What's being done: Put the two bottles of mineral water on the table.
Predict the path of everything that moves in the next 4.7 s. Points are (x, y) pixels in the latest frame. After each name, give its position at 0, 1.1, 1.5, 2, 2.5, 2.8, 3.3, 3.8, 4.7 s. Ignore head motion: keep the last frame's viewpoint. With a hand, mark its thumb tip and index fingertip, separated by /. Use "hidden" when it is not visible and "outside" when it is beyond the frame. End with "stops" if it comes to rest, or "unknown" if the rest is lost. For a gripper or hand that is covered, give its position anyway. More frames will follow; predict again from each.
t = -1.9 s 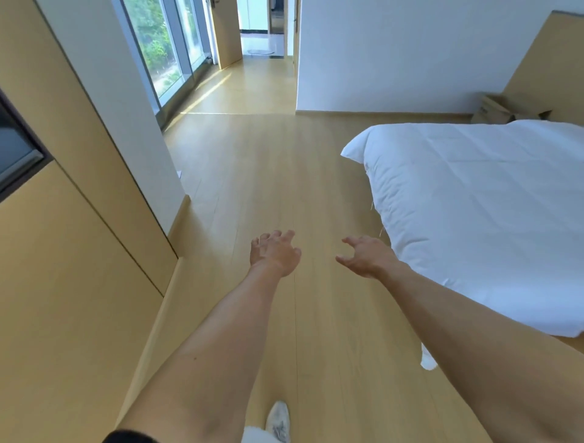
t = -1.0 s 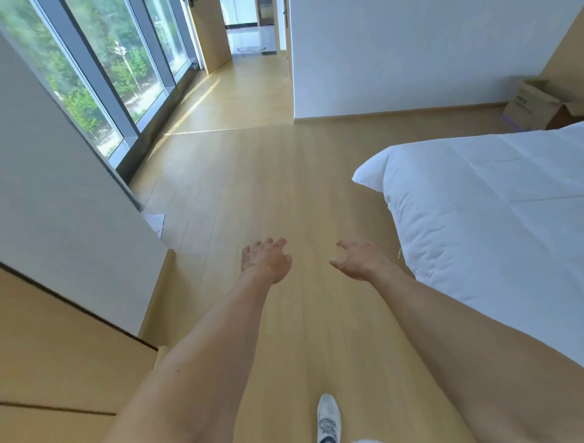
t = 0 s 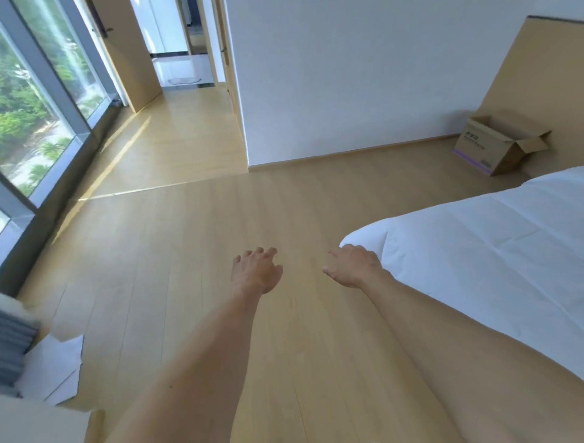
left hand: (279, 263)/(275, 249) (300, 133)/(299, 130) (321, 109)/(323, 107) (349, 93)/(353, 93) (384, 79)/(386, 78) (400, 79)/(402, 79) (427, 73)/(429, 74) (453, 72)/(455, 74) (504, 70)/(507, 72)
right hand: (324, 265)/(331, 253) (317, 141)/(323, 139) (338, 118)/(345, 118) (364, 101)/(373, 103) (391, 88)/(398, 91) (406, 83)/(412, 87) (434, 74)/(441, 78) (458, 73)/(465, 78) (514, 71)/(519, 76)

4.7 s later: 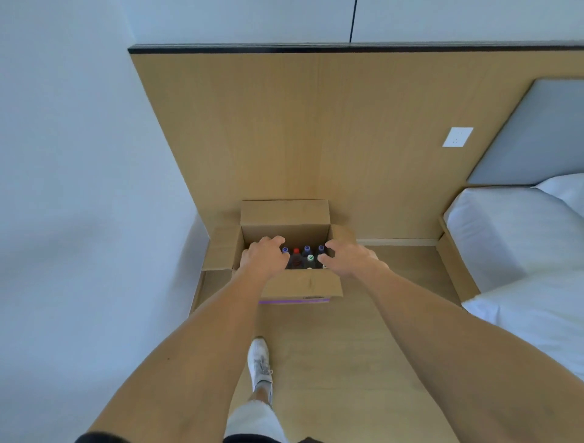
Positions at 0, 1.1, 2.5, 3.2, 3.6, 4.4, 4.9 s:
white-capped water bottle with red and white label: hidden hidden (253, 253) (253, 253) (253, 256) (261, 266) (259, 267)
left hand: (283, 251)/(281, 239) (271, 201)/(271, 199) (273, 261)/(271, 259) (270, 263)/(266, 259) (256, 263)/(249, 255) (259, 272)/(261, 264) (265, 275)/(258, 266)
right hand: (321, 253)/(328, 245) (287, 198)/(294, 197) (299, 264)/(305, 265) (303, 266)/(308, 266) (302, 273)/(305, 268) (297, 276)/(293, 270) (296, 283)/(295, 270)

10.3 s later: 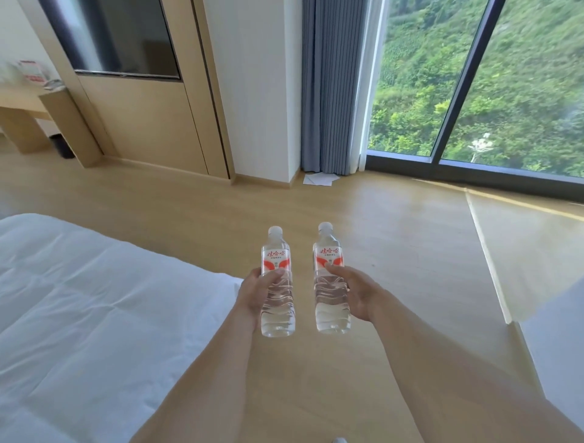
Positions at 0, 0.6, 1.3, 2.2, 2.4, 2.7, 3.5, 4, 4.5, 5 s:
white-capped water bottle with red and white label: (277, 284) (310, 209) (262, 151) (214, 129) (203, 131) (179, 133) (124, 123) (102, 118) (72, 115) (34, 105)
white-capped water bottle with red and white label: (330, 280) (349, 205) (293, 147) (233, 120) (221, 122) (196, 123) (139, 116) (117, 113) (86, 108) (48, 99)
left hand: (286, 272)/(280, 272) (314, 201)/(312, 204) (265, 144)/(262, 148) (214, 121)/(210, 129) (203, 124)/(200, 131) (179, 126)/(176, 132) (122, 116)/(121, 123) (102, 112)/(100, 118) (73, 110)/(69, 114) (35, 101)/(32, 105)
right hand: (321, 269)/(319, 275) (342, 198)/(340, 204) (287, 142)/(287, 149) (227, 115)/(228, 122) (215, 118)/(215, 125) (188, 118)/(190, 126) (133, 112)/(133, 117) (112, 111)/(112, 115) (81, 105)/(82, 111) (44, 97)/(43, 101)

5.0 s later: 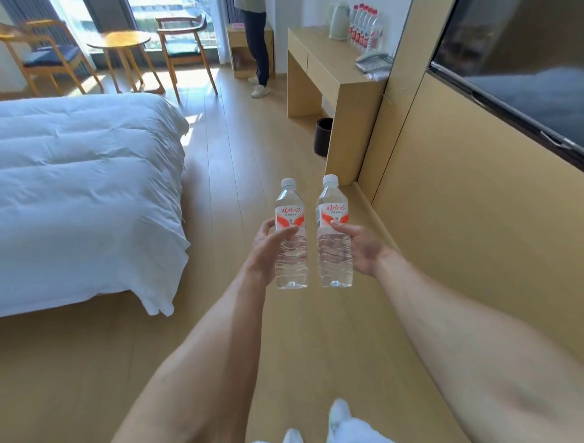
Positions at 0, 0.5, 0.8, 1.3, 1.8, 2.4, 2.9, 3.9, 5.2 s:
white-capped water bottle with red and white label: (290, 236) (273, 158) (271, 120) (261, 95) (258, 65) (272, 53) (280, 37) (309, 21) (340, 18)
white-capped water bottle with red and white label: (334, 234) (305, 160) (297, 124) (285, 94) (277, 66) (287, 55) (295, 42) (318, 24) (346, 27)
left hand: (298, 232)/(288, 223) (280, 156)/(269, 148) (277, 119)/(266, 111) (266, 95)/(259, 88) (260, 69)/(258, 59) (275, 52)/(273, 48) (282, 37)/(280, 33) (309, 21)/(312, 19) (336, 20)/(343, 16)
right hand: (328, 225)/(318, 228) (301, 153)/(297, 154) (293, 117)/(292, 122) (280, 91)/(284, 92) (271, 63)/(279, 66) (284, 51)/(289, 55) (292, 38)/(296, 41) (315, 21)/(322, 25) (340, 29)/(350, 26)

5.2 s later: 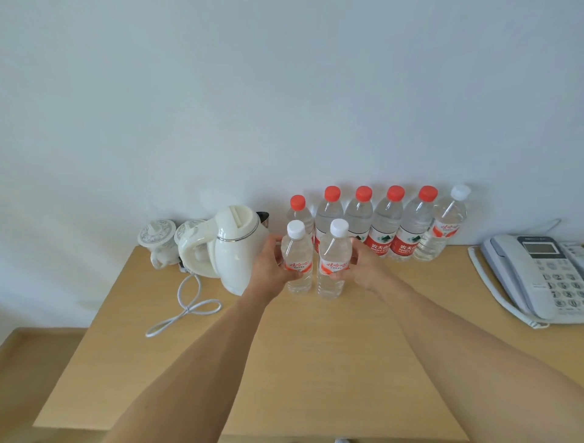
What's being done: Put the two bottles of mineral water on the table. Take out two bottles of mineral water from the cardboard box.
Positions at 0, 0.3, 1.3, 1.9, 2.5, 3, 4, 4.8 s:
white-capped water bottle with red and white label: (334, 260) (331, 261) (330, 258) (328, 247) (328, 246) (328, 247) (327, 248) (324, 250)
left hand: (304, 275)/(290, 245) (302, 276)/(291, 245) (301, 233)/(298, 207) (300, 240)/(297, 204) (296, 243)/(299, 204) (292, 242)/(298, 200) (293, 240)/(295, 207) (347, 154)/(343, 138)
right hand: (331, 280)/(335, 247) (330, 281)/(333, 246) (331, 268)/(334, 234) (330, 254)/(336, 219) (329, 249)/(332, 213) (327, 254)/(336, 221) (332, 254)/(335, 224) (383, 203)/(387, 189)

